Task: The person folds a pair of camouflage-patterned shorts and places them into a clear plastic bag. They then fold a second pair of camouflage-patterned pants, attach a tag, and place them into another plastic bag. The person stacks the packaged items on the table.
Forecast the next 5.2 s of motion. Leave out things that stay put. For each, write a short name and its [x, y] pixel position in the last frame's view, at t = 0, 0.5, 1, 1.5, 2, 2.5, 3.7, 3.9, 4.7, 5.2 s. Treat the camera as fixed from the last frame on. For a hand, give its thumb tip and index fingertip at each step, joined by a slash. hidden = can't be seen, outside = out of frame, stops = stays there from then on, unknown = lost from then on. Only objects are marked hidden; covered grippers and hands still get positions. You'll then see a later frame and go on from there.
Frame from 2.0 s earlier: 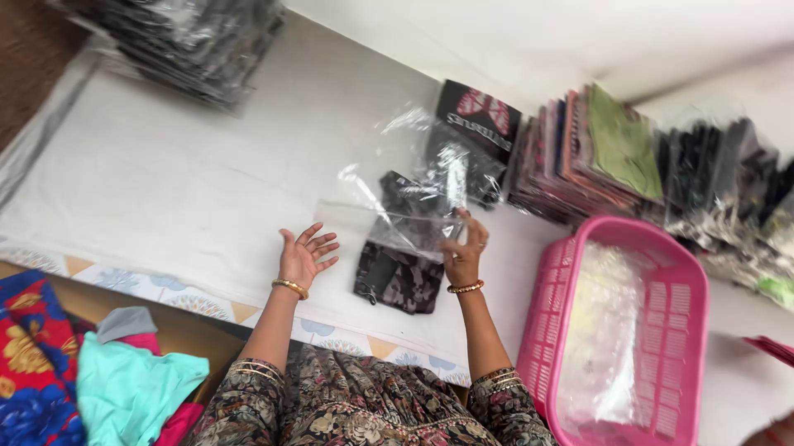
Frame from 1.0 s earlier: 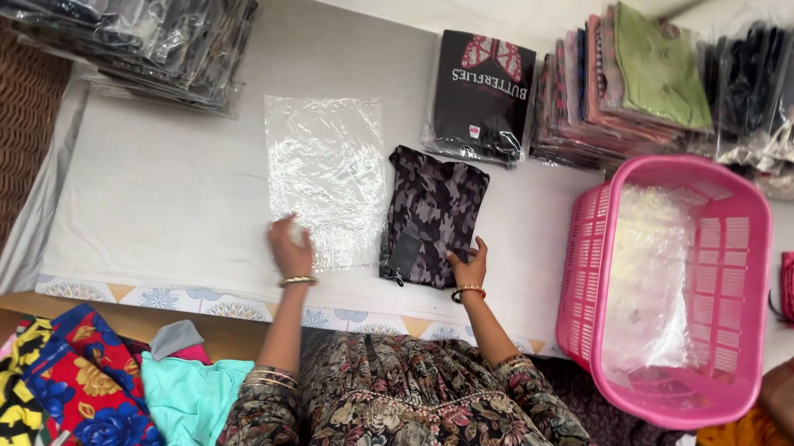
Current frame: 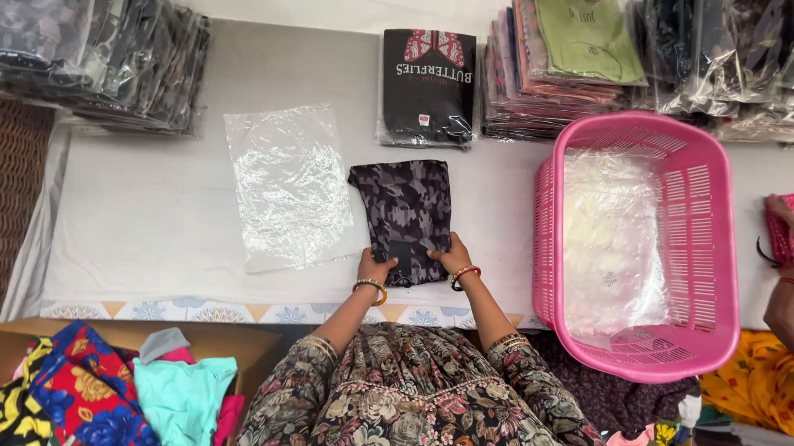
camouflage-patterned shorts: [404, 219] [395, 205] [392, 210] [393, 215] [356, 221] [326, 252] [320, 266] [319, 264] [326, 242] [328, 232]
clear plastic bag: [290, 186] [290, 186] [282, 189] [263, 184] [257, 194] [258, 189] [229, 206] [244, 205] [252, 194] [256, 173]
left hand: [397, 260]/[372, 248] [401, 232]/[398, 237] [289, 272]/[297, 251] [287, 256]/[283, 248] [287, 261]/[284, 246] [289, 251]/[289, 243] [278, 255]/[298, 221] [291, 251]/[312, 218] [283, 242]/[314, 207] [295, 244]/[305, 232]
right hand: [428, 253]/[442, 237] [397, 266]/[401, 220] [406, 261]/[401, 227] [417, 258]/[411, 228] [398, 256]/[387, 222] [387, 279]/[357, 258] [378, 290]/[344, 285] [376, 285]/[335, 279] [372, 272]/[335, 257] [362, 270]/[340, 238]

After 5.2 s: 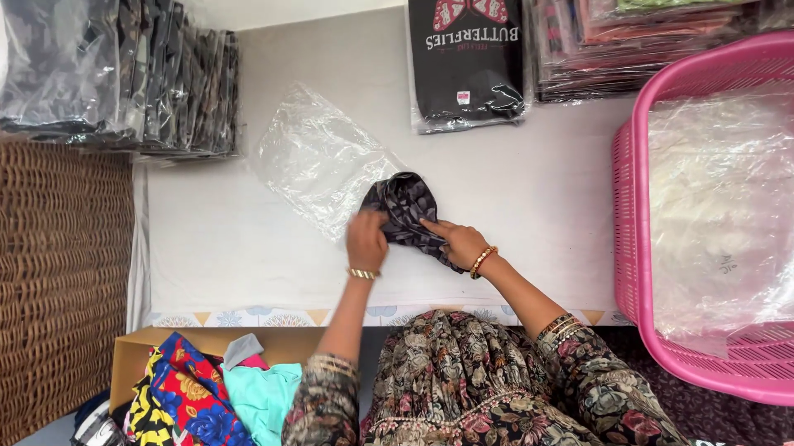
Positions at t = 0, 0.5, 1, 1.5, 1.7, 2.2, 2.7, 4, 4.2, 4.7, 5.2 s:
camouflage-patterned shorts: [407, 214] [390, 207] [417, 233] [377, 222] [400, 237] [396, 236] [398, 239] [399, 229] [406, 233] [404, 239] [418, 244]
clear plastic bag: [329, 164] [321, 164] [350, 185] [344, 204] [343, 203] [333, 202] [334, 204] [374, 204] [378, 201] [374, 197] [369, 196]
left hand: [376, 229]/[384, 217] [416, 253]/[398, 233] [449, 290]/[428, 264] [431, 303]/[436, 294] [406, 274]/[406, 261] [397, 249]/[395, 221] [387, 235]/[400, 217] [399, 269]/[424, 245] [433, 294]/[430, 275] [433, 297]/[406, 280] [437, 295]/[411, 282]
right hand: [446, 250]/[420, 220] [426, 231]/[402, 197] [468, 267]/[435, 242] [426, 253]/[393, 235] [463, 275]/[429, 257] [450, 270]/[418, 250] [453, 270]/[419, 253] [450, 273]/[427, 248] [437, 282]/[436, 240] [440, 277]/[443, 232] [474, 252]/[477, 232]

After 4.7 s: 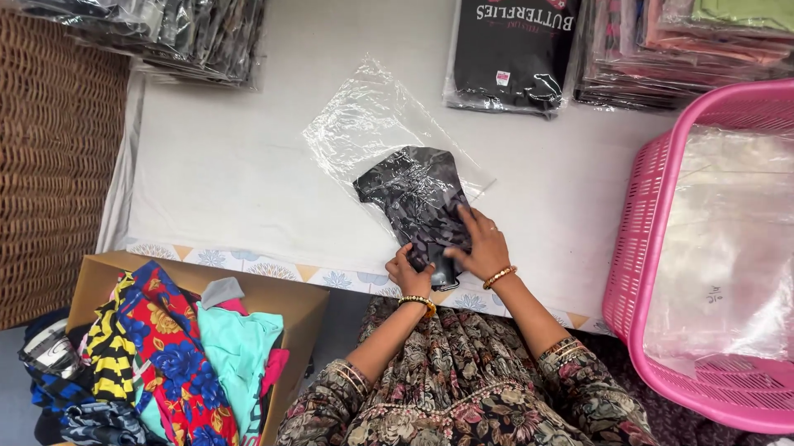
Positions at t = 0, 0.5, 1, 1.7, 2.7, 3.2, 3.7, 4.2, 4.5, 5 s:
camouflage-patterned shorts: [418, 204] [430, 212] [428, 212] [425, 214] [423, 205] [422, 204] [409, 183] [383, 154] [367, 154] [372, 166]
clear plastic bag: [395, 155] [389, 153] [389, 153] [389, 153] [389, 153] [389, 153] [382, 151] [384, 148] [383, 164] [373, 168]
left hand: [434, 268]/[410, 246] [439, 267]/[415, 249] [437, 275]/[413, 260] [438, 278]/[413, 255] [447, 284]/[427, 248] [447, 270]/[436, 251] [435, 225]/[438, 203] [433, 194]/[438, 183] [426, 200]/[435, 184] [428, 227]/[432, 197]
right hand: [448, 249]/[462, 204] [487, 230]/[494, 211] [437, 230]/[436, 225] [405, 206]/[401, 173] [483, 227]/[493, 221] [464, 235]/[480, 214] [457, 253]/[454, 226] [437, 218]/[430, 197] [421, 215]/[422, 202] [435, 206]/[435, 177]

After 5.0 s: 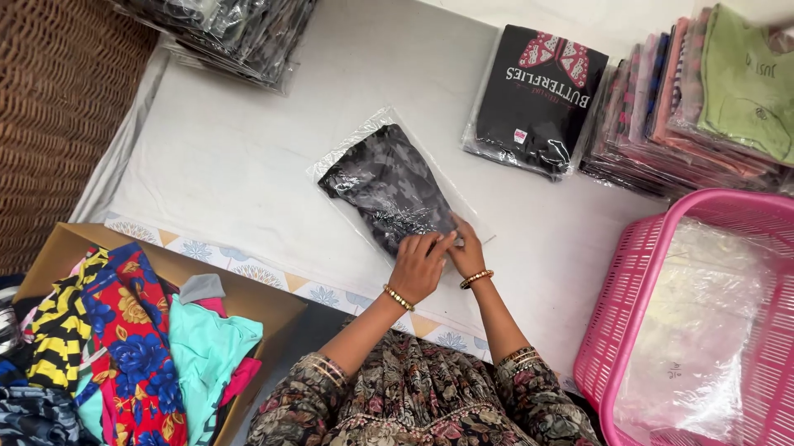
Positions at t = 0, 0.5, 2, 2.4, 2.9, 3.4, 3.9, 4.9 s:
camouflage-patterned shorts: [390, 190] [400, 198] [390, 187] [395, 186] [404, 181] stops
clear plastic bag: [395, 192] [396, 194] [395, 179] [395, 179] [408, 178] [406, 181] stops
left hand: [441, 260]/[452, 232] [448, 280]/[451, 256] [438, 293]/[435, 270] [433, 293]/[429, 271] [425, 308]/[429, 283] [422, 319]/[427, 284] [422, 313]/[427, 285] [423, 296]/[423, 260]
right hand: [442, 240]/[447, 213] [463, 238]/[474, 221] [393, 176]/[391, 143] [393, 159]/[396, 124] [426, 269]/[421, 236] [435, 248]/[431, 222] [432, 274]/[443, 240] [459, 282]/[444, 252]

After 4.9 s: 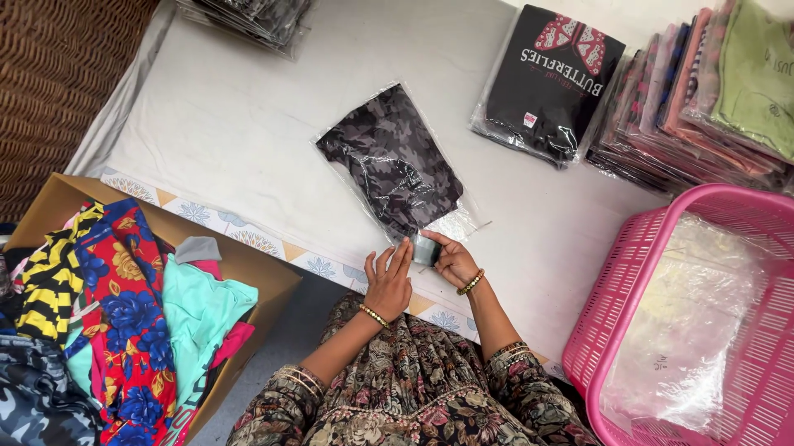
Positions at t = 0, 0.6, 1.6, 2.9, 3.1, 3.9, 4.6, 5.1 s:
left hand: [406, 279]/[408, 244] [407, 282]/[410, 245] [406, 272]/[409, 244] [416, 264]/[417, 233] [417, 273]/[423, 251] [412, 281]/[422, 263] [415, 262]/[421, 250] [403, 251]/[423, 218]
right hand: [442, 269]/[430, 238] [440, 277]/[422, 243] [423, 233]/[430, 229] [360, 173]/[346, 157] [397, 197]/[389, 173] [436, 231]/[421, 214] [465, 218]/[468, 218] [481, 222]/[487, 223]

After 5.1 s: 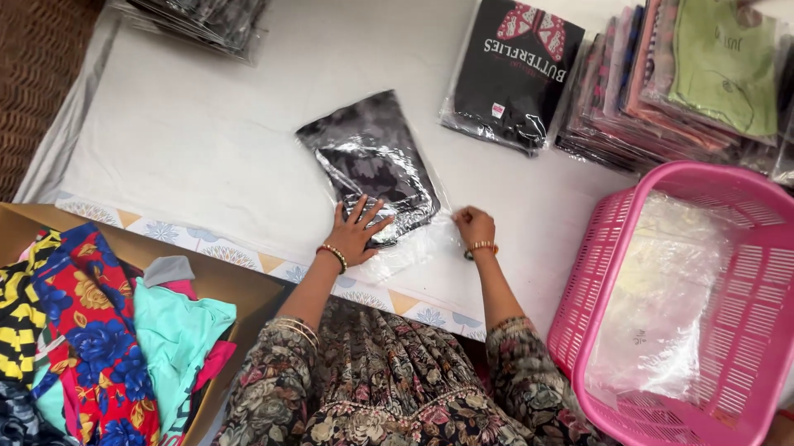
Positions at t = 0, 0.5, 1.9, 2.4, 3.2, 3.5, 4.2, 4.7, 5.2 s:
camouflage-patterned shorts: [371, 165] [393, 176] [396, 183] [391, 192] [386, 187] [397, 189] [395, 191] [396, 181] [388, 188]
clear plastic bag: [376, 180] [394, 189] [396, 184] [392, 192] [387, 187] [398, 191] [395, 192] [396, 182] [388, 187]
left hand: [375, 252]/[393, 218] [361, 255]/[355, 256] [355, 247]/[352, 255] [357, 252]/[351, 227] [386, 227]/[381, 197] [351, 257]/[345, 251] [361, 256]/[359, 265] [355, 248]/[345, 247] [365, 242]/[344, 226]
right hand: [453, 216]/[459, 217] [456, 240]/[458, 241] [455, 236]/[456, 248] [453, 246]/[468, 233] [408, 229]/[416, 205] [469, 249]/[468, 246] [451, 244]/[453, 255] [451, 240]/[455, 241] [427, 229]/[442, 216]

